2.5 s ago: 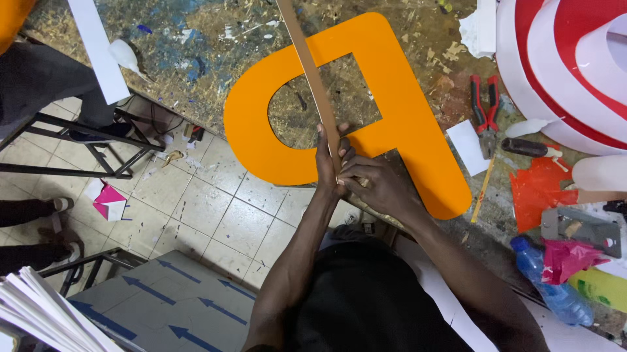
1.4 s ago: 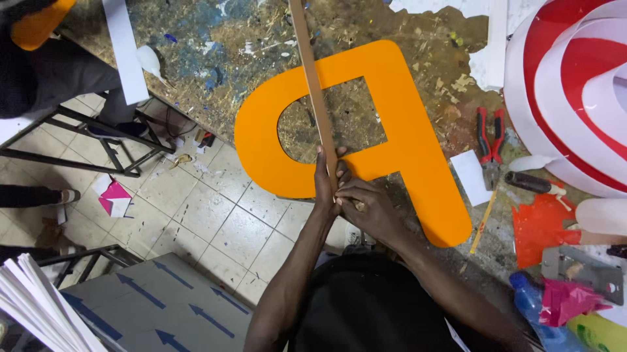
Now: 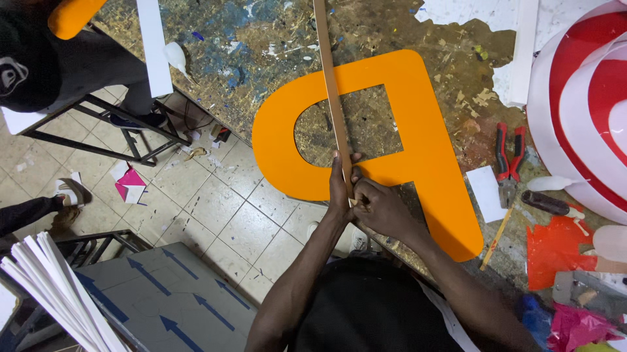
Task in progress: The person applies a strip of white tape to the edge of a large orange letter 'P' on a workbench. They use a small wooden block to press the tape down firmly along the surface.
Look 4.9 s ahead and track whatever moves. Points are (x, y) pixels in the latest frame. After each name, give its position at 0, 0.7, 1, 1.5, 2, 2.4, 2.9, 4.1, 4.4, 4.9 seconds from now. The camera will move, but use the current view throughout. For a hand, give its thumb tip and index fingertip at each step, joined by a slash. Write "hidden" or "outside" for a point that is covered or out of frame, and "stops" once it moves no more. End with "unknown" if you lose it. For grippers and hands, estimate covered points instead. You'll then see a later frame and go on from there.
long white strip with brown backing: (330, 80) (329, 70) (330, 77) (334, 76) (377, 81) (374, 82) (343, 92) (371, 115) (368, 117) (360, 131)
piece of brown backing paper: hidden hidden (366, 190) (382, 177) (415, 131) (383, 153) (351, 158) (349, 161) (325, 163) (316, 173)
left hand: (335, 156)/(362, 157) (348, 157)/(364, 158) (350, 157)/(367, 158) (358, 161)/(372, 162) (362, 178)/(370, 172) (365, 193)/(374, 188) (340, 170)/(334, 148) (268, 213)/(270, 218) (255, 216)/(260, 215) (310, 185)/(308, 157)
right hand: (356, 205)/(360, 207) (361, 203)/(361, 202) (375, 195)/(379, 194) (396, 173)/(401, 178) (465, 131)/(470, 131) (371, 169)/(377, 141) (353, 158)/(349, 158) (350, 153)/(351, 140) (327, 173)/(328, 170) (316, 180)/(312, 182)

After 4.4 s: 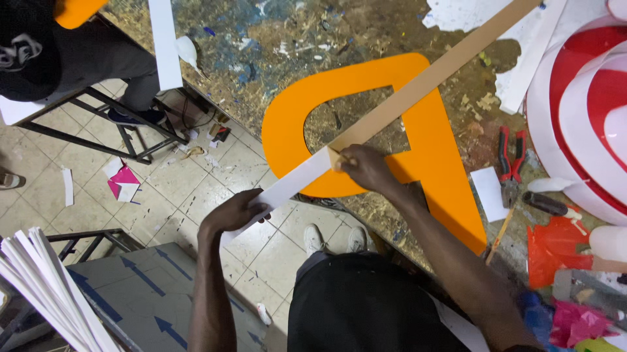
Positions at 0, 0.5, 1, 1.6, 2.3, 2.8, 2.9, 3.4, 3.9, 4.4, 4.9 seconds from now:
long white strip with brown backing: (382, 115) (376, 128) (336, 125) (363, 134) (374, 135) (373, 136) (375, 133) (369, 139) stops
piece of brown backing paper: (339, 159) (330, 169) (502, 103) (414, 150) (442, 160) hidden hidden hidden hidden hidden hidden
left hand: (268, 211)/(271, 210) (326, 180)/(323, 153) (292, 178)/(289, 155) (331, 174)/(327, 159) (349, 167)/(339, 155) (350, 168)/(339, 157) (350, 167)/(340, 156) (349, 168)/(340, 158) (345, 175)/(343, 158) stops
right hand: (341, 170)/(341, 167) (331, 175)/(326, 177) (528, 84)/(526, 76) (394, 144)/(401, 144) (435, 156)/(442, 152) (418, 185)/(413, 168) (426, 186)/(419, 173) (408, 157)/(403, 152) (346, 156)/(350, 154) (349, 152)/(352, 151) (348, 156)/(350, 157)

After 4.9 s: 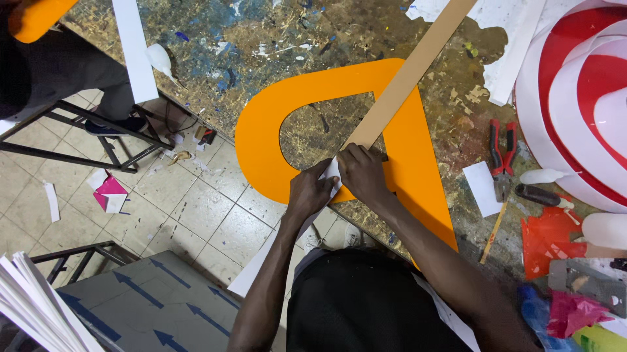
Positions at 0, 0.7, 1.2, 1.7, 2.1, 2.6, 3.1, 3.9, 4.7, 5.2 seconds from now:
long white strip with brown backing: (357, 145) (367, 129) (374, 125) (364, 143) (380, 144) (355, 146) (353, 158) (337, 153) (328, 172) (318, 174)
larger piece of brown backing paper: hidden (348, 151) (362, 143) (391, 141) (374, 163) (407, 141) (372, 164) (400, 142) (370, 153) (413, 135)
left hand: (336, 183)/(331, 165) (335, 173)/(335, 158) (349, 162)/(344, 151) (323, 173)/(323, 160) (363, 168)/(362, 147) (327, 175)/(323, 168) (331, 182)/(322, 168) (342, 159)/(340, 139) (356, 170)/(356, 147) (340, 167)/(335, 147)
right hand: (338, 162)/(340, 163) (352, 158)/(351, 159) (359, 153)/(361, 153) (415, 125)/(414, 130) (384, 130)/(372, 140) (431, 114)/(432, 115) (360, 166)/(368, 146) (404, 141)/(401, 127) (376, 135)/(369, 133) (415, 135)/(412, 107)

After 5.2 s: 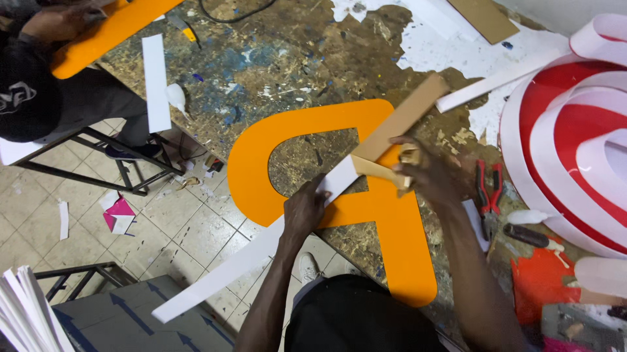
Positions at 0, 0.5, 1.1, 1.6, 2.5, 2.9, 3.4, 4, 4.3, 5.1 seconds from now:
long white strip with brown backing: (309, 203) (318, 197) (320, 198) (310, 211) (308, 225) (319, 220) (322, 218) (324, 212) (321, 217) (321, 217)
larger piece of brown backing paper: (394, 170) (363, 176) (403, 150) (385, 173) (438, 174) (381, 169) (384, 170) (470, 143) (549, 155) (401, 138)
left hand: (329, 198)/(325, 178) (341, 191)/(330, 178) (341, 191)/(345, 165) (334, 210)/(334, 186) (352, 196)/(352, 175) (354, 200)/(353, 174) (367, 187)/(364, 167) stops
right hand: (394, 171)/(393, 145) (354, 189)/(360, 185) (401, 140)/(404, 138) (378, 182)/(379, 181) (430, 162)/(437, 163) (369, 177)/(383, 161) (381, 177)/(380, 176) (472, 138)/(483, 130) (582, 145)/(583, 141) (389, 146)/(395, 141)

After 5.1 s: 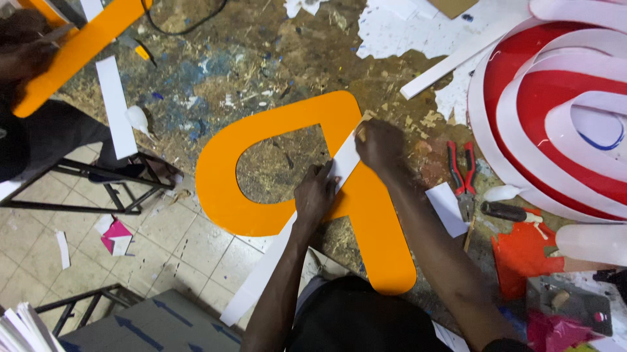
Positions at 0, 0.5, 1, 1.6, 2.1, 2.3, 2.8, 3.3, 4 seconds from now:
long white strip with brown backing: (297, 220) (297, 218) (299, 217) (301, 218) (297, 218) (299, 215) (319, 227) (341, 234) (303, 233)
larger piece of brown backing paper: (366, 129) (387, 132) (394, 138) (413, 140) (435, 184) (410, 195) (392, 204) (428, 87) hidden
left hand: (339, 181)/(332, 166) (339, 181)/(332, 165) (339, 181)/(332, 165) (342, 184)/(336, 168) (336, 177)/(325, 164) (330, 177)/(319, 163) (331, 198)/(319, 179) (348, 222)/(339, 199) (331, 196)/(363, 181)
right hand: (355, 139)/(361, 133) (376, 119)/(376, 121) (404, 115)/(402, 125) (436, 120)/(424, 122) (471, 152)/(446, 169) (433, 172)/(417, 183) (395, 195)/(391, 182) (482, 112)/(463, 113) (302, 241)/(298, 232)

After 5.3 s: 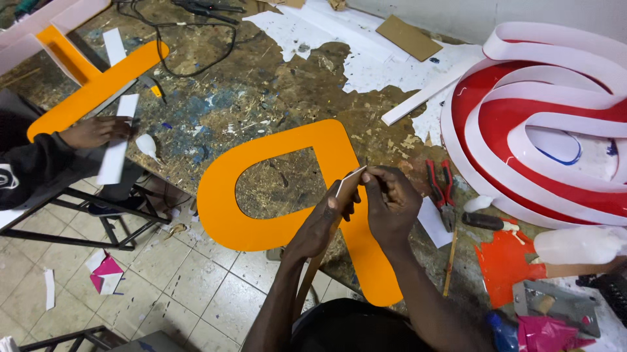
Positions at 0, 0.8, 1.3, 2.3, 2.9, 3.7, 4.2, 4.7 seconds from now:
long white strip with brown backing: (318, 252) (347, 194) (342, 194) (347, 197) (333, 196) (327, 201) (332, 206) (328, 202)
left hand: (333, 206)/(358, 178) (336, 204)/(355, 172) (330, 210)/(348, 176) (335, 209)/(351, 182) (320, 207)/(341, 184) (315, 215)/(332, 188) (320, 220)/(338, 193) (315, 215)/(335, 190)
right hand: (372, 179)/(370, 174) (372, 180)/(370, 173) (361, 182)/(357, 179) (367, 185)/(362, 185) (347, 184)/(344, 178) (340, 190)/(339, 184) (343, 201)/(343, 196) (348, 192)/(349, 187)

